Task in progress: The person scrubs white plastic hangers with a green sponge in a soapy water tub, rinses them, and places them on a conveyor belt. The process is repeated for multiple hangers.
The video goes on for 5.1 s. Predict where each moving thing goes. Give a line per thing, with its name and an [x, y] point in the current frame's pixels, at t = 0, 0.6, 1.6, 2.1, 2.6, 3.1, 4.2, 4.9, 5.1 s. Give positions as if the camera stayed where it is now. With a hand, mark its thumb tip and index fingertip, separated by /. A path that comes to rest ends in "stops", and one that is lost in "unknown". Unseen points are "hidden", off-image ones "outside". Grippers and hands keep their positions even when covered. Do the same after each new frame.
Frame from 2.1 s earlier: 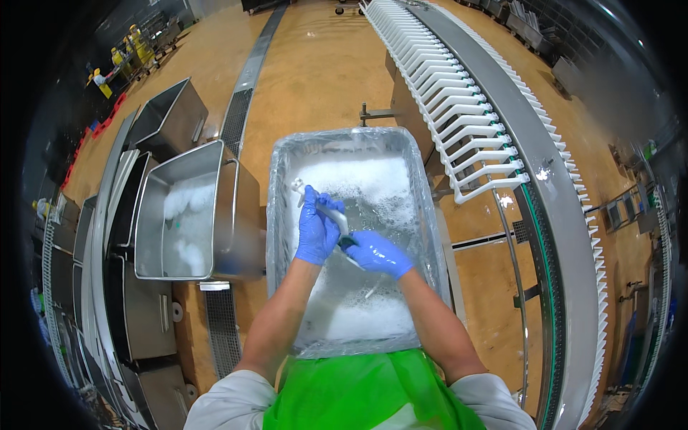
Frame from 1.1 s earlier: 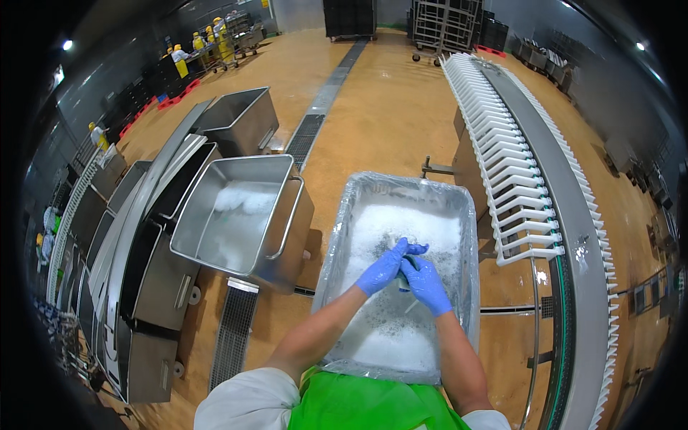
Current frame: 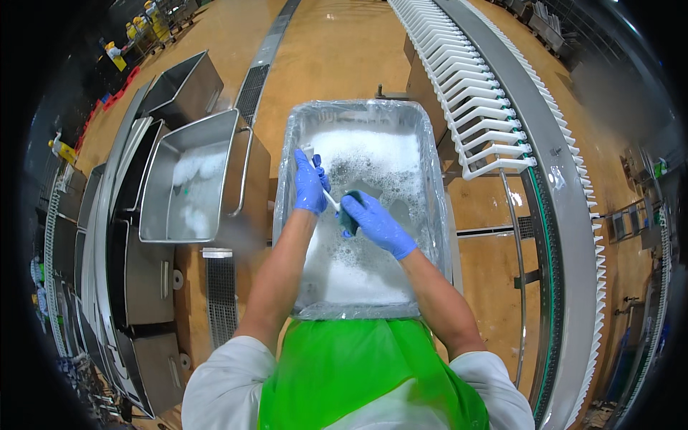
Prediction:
white plastic hanger: [328, 198] [351, 231] [333, 188] [333, 204] [363, 219] [368, 223] [351, 171] [357, 179] [368, 191]
green sponge: [350, 212] [377, 217] [343, 217] [342, 206] [374, 198] [374, 172] [358, 183] [388, 184] [374, 184]
left hand: [299, 150]/[319, 162] [344, 180]/[343, 189] [307, 133]/[325, 152] [300, 132]/[319, 153] [361, 160]/[375, 176] [363, 155]/[375, 166] [353, 152]/[369, 155] [367, 178]/[369, 192] [378, 203]/[379, 207]
right hand: [347, 195]/[344, 215] [371, 220]/[375, 219] [334, 204]/[337, 206] [340, 209]/[345, 209] [370, 185]/[366, 191] [354, 178]/[350, 182] [352, 191]/[364, 165] [391, 174]/[387, 174] [372, 181]/[369, 187]

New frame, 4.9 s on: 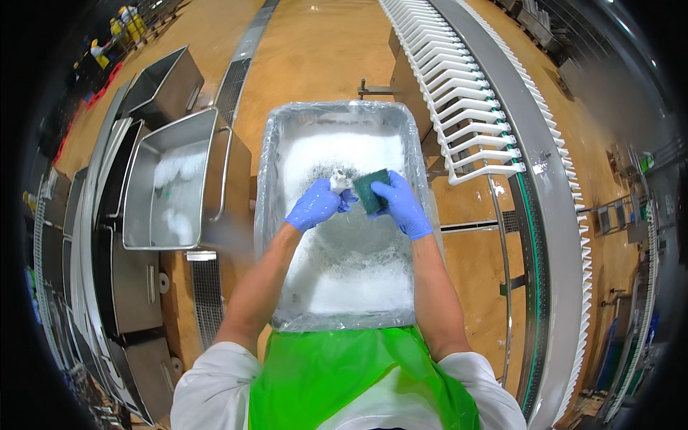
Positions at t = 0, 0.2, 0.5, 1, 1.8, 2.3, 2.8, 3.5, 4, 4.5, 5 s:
white plastic hanger: [339, 185] [350, 198] [357, 190] [354, 181] [351, 204] [340, 204] [328, 199] [348, 188] [350, 207] [334, 202] [345, 204]
green sponge: [371, 190] [357, 190] [361, 187] [365, 183] [360, 198] [353, 196] [365, 186] [370, 180] [359, 202] [355, 205] [361, 217]
left hand: [349, 185]/[351, 198] [361, 211]/[362, 214] [360, 206]/[354, 207] [361, 193]/[360, 201] [349, 217]/[347, 217] [348, 205]/[347, 216] [340, 201]/[340, 211] [347, 196]/[348, 192] [360, 220]/[363, 215] [341, 214]/[343, 208] [347, 219]/[344, 215]
right hand: [374, 181]/[370, 179] [354, 187]/[351, 193] [358, 184]/[352, 187] [356, 182]/[354, 186] [350, 193]/[345, 196] [338, 192]/[338, 201] [358, 186]/[363, 189] [353, 177]/[354, 181] [353, 188]/[352, 195] [343, 192]/[336, 197] [345, 208]/[341, 199]

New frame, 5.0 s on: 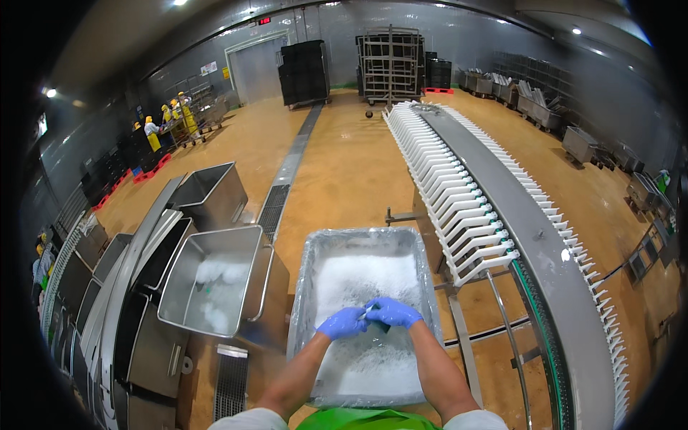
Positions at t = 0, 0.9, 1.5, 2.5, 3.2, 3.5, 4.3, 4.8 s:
white plastic hanger: [367, 311] [350, 323] [357, 326] [356, 326] [353, 325] [355, 327] [356, 334] [352, 332]
green sponge: [381, 321] [368, 291] [375, 287] [362, 299] [378, 288] [362, 296] [374, 287] [374, 289]
left hand: [368, 322]/[366, 320] [358, 301]/[360, 306] [360, 304]/[369, 299] [362, 300]/[365, 300] [361, 293]/[365, 295] [359, 294]/[363, 297] [371, 301]/[374, 305] [370, 295]/[370, 307]
right hand: [366, 314]/[364, 308] [361, 295]/[360, 298] [365, 294]/[365, 293] [366, 299]/[366, 294] [376, 290]/[378, 284] [365, 298]/[363, 288] [372, 283]/[375, 284] [370, 282]/[367, 287]

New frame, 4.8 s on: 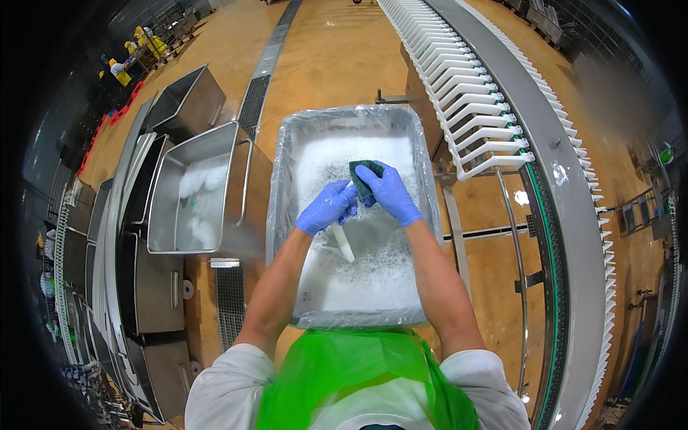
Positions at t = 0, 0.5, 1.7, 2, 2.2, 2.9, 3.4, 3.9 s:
white plastic hanger: [340, 233] [342, 235] [340, 207] [351, 206] [356, 202] [348, 204] [339, 215] [346, 186]
green sponge: [364, 178] [366, 179] [378, 172] [360, 177] [366, 177] [364, 196] [365, 206] [366, 175]
left hand: [360, 187]/[360, 200] [364, 190]/[363, 204] [361, 188]/[358, 174] [361, 199]/[362, 180] [359, 203]/[360, 179] [345, 194]/[351, 178] [352, 180]/[356, 187] [349, 181]/[347, 182]
right hand: [360, 171]/[357, 176] [363, 167]/[364, 178] [380, 155]/[369, 161] [352, 186]/[354, 188] [360, 178]/[363, 181] [348, 184]/[353, 195] [369, 204]/[367, 200] [358, 167]/[354, 169]

